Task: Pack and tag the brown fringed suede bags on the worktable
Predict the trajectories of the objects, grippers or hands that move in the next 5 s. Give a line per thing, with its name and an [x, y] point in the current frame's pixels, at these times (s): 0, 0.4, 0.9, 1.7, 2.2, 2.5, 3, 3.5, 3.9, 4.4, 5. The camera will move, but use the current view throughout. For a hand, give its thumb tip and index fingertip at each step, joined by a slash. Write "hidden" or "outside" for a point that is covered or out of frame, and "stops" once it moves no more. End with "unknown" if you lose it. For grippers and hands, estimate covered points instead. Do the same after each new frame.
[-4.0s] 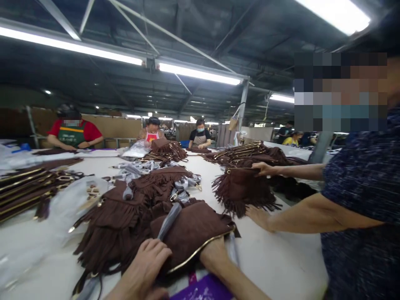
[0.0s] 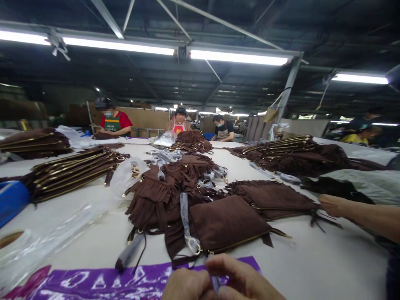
coiled plastic-wrapped strap: [214, 282] [212, 265] stops
brown paper hang tag with string: hidden [223, 276] [221, 265] [223, 259] [223, 262] [223, 260] [223, 259] [224, 264] [219, 250] [217, 255] [218, 254]
left hand: [209, 293]/outside [197, 255]/[201, 255] [192, 251]/[196, 250] [190, 239]/[195, 242] [194, 234]/[197, 237] [195, 230]/[195, 232] [200, 240]/[198, 245] [189, 232]/[187, 236] [187, 219]/[186, 227] [197, 234]/[195, 240] [196, 229]/[199, 235]
right hand: [219, 296]/[205, 276] [211, 260]/[213, 273] [212, 239]/[209, 250] [206, 237]/[204, 238] [204, 243]/[206, 242] [201, 238]/[205, 243] [203, 236]/[204, 240] [210, 245]/[204, 239] [196, 234]/[196, 238] [196, 227]/[200, 236] [199, 228]/[203, 237]

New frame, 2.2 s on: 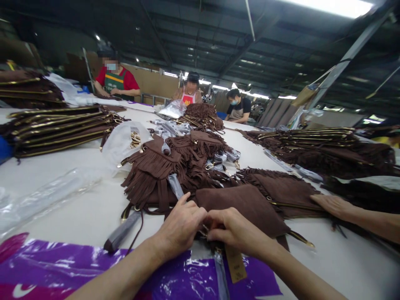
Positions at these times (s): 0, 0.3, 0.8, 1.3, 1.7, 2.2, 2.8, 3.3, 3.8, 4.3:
brown paper hang tag with string: [236, 264] [235, 261] [234, 260] [236, 267] [234, 252] [227, 253] [228, 252] [234, 248] hidden hidden
left hand: [199, 222]/[203, 226] [202, 220]/[203, 222] [206, 229]/[203, 235] [195, 221]/[193, 227] [195, 208]/[192, 216] [203, 223]/[199, 228] [203, 219]/[205, 225] [200, 226]/[198, 223] [199, 224]/[198, 225] [206, 231]/[202, 233]
right hand: [211, 236]/[215, 236] [208, 229]/[213, 236] [211, 227]/[212, 232] [220, 241]/[213, 232] [204, 225]/[204, 230] [204, 216]/[208, 228] [208, 217]/[212, 229] [221, 240]/[216, 237] [226, 231]/[223, 239] [209, 222]/[206, 218]

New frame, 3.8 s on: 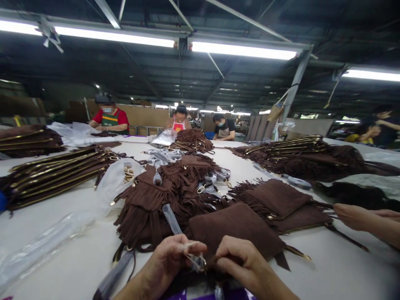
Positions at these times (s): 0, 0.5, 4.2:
brown fringed suede bag: [236, 232] [236, 232] [225, 229]
left hand: [187, 253]/[187, 255] [197, 262]/[194, 264] [194, 256]/[203, 240]
right hand: [216, 258]/[214, 268] [200, 251]/[196, 247] [263, 278]/[242, 248]

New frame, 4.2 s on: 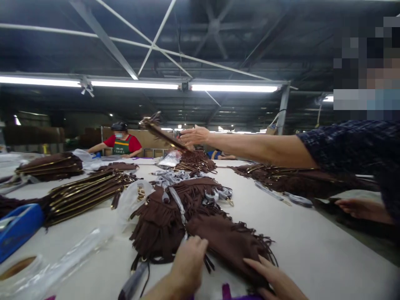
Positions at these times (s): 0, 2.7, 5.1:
brown fringed suede bag: [228, 243] [192, 191] [192, 191]
left hand: [201, 265]/[208, 252] [86, 249]/[91, 249] [220, 278]/[222, 275]

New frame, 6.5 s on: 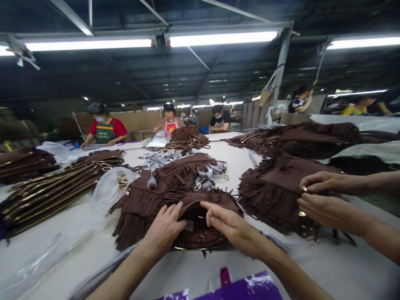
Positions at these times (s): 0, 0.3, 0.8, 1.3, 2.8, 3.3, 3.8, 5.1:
brown fringed suede bag: [203, 218] [200, 218] [191, 211] [190, 210] [209, 202] [211, 197] [204, 211] [211, 223]
gold metal zipper pull: hidden hidden hidden hidden hidden hidden [155, 168] [186, 216]
left hand: [178, 226]/[186, 225] [177, 211]/[177, 211] [171, 201]/[169, 204] [172, 202]/[169, 206] [187, 191]/[191, 196] [209, 176]/[210, 179] [152, 179]/[154, 188] [176, 215]/[184, 219]
right hand: [210, 219]/[211, 230] [196, 215]/[195, 224] [178, 208]/[181, 215] [172, 204]/[175, 212] unknown

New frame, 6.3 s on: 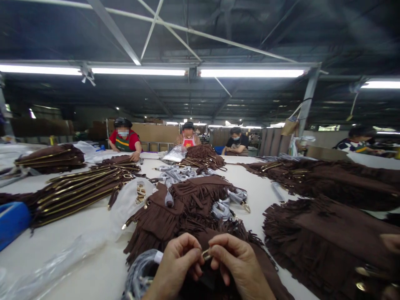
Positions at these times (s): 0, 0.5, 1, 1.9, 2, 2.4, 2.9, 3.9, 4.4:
brown fringed suede bag: [241, 265] [239, 266] [236, 264] [236, 273] [233, 271] [230, 272] [232, 270] [233, 272] [236, 273]
gold metal zipper pull: [206, 254] [203, 255] [205, 256] [208, 259] [207, 261] [204, 251] [202, 244] [203, 241] [200, 242]
left hand: [205, 253]/[199, 255] [199, 260]/[198, 270] [194, 260]/[194, 271] [189, 255]/[189, 261] [190, 255]/[190, 261] [188, 244]/[186, 250] [187, 242]/[184, 248] [201, 263]/[205, 274] [201, 261]/[203, 268]
right hand: [209, 247]/[209, 250] [201, 261]/[208, 264] [201, 264]/[201, 265] [212, 292]/outside [212, 294]/outside [209, 287]/[192, 280] [204, 272]/[191, 263] [203, 259]/[205, 252] [204, 258]/[207, 251]

